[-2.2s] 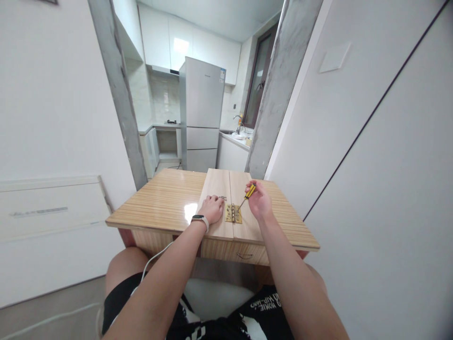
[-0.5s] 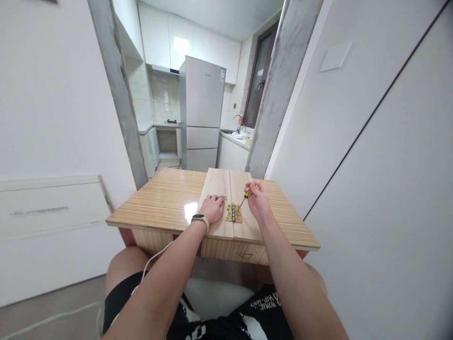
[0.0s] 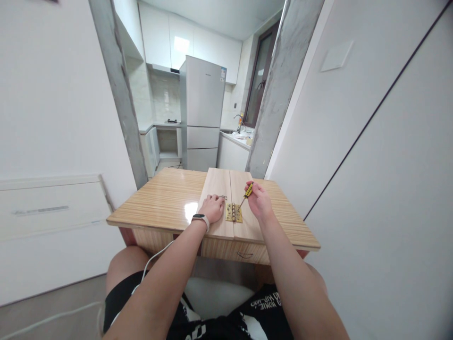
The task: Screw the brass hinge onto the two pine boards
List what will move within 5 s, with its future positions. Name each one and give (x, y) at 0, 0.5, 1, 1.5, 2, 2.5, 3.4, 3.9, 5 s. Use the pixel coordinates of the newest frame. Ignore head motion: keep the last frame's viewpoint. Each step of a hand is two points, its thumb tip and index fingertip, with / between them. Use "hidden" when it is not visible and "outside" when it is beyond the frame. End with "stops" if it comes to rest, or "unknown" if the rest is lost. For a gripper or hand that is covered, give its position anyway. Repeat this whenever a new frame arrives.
yellow and black screwdriver: (246, 195) (246, 196) (247, 195) (247, 195) (248, 195) (247, 195) (246, 195) (253, 200) (258, 216)
left hand: (223, 204)/(225, 201) (223, 204)/(225, 202) (223, 204)/(225, 201) (223, 204)/(225, 202) (223, 204)/(225, 202) (223, 204)/(225, 202) (223, 203)/(225, 200) (224, 201)/(227, 198) (230, 209)/(232, 208)
right hand: (253, 183)/(252, 185) (251, 184)/(254, 185) (254, 182)/(251, 185) (254, 183)/(252, 185) (255, 182)/(253, 185) (255, 183)/(252, 185) (252, 182)/(249, 183) (259, 185)/(256, 185) (269, 202)/(265, 201)

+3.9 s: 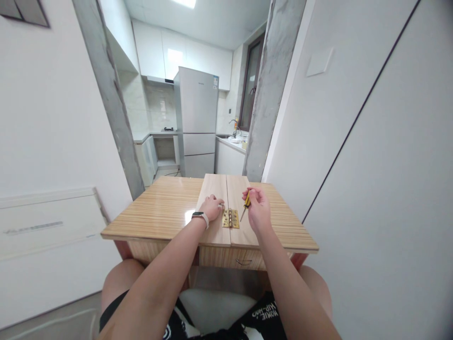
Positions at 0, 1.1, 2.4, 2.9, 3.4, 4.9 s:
yellow and black screwdriver: (246, 205) (252, 221) (234, 199) stops
left hand: (220, 207)/(224, 204) (226, 215)/(228, 214) (228, 219)/(230, 219) (227, 220)/(227, 221) (228, 220)/(227, 221) (213, 212)/(213, 209)
right hand: (251, 189)/(249, 190) (261, 206)/(258, 206) (241, 183)/(237, 186) (240, 182)/(236, 186) (239, 182)/(234, 186) (236, 181)/(230, 186)

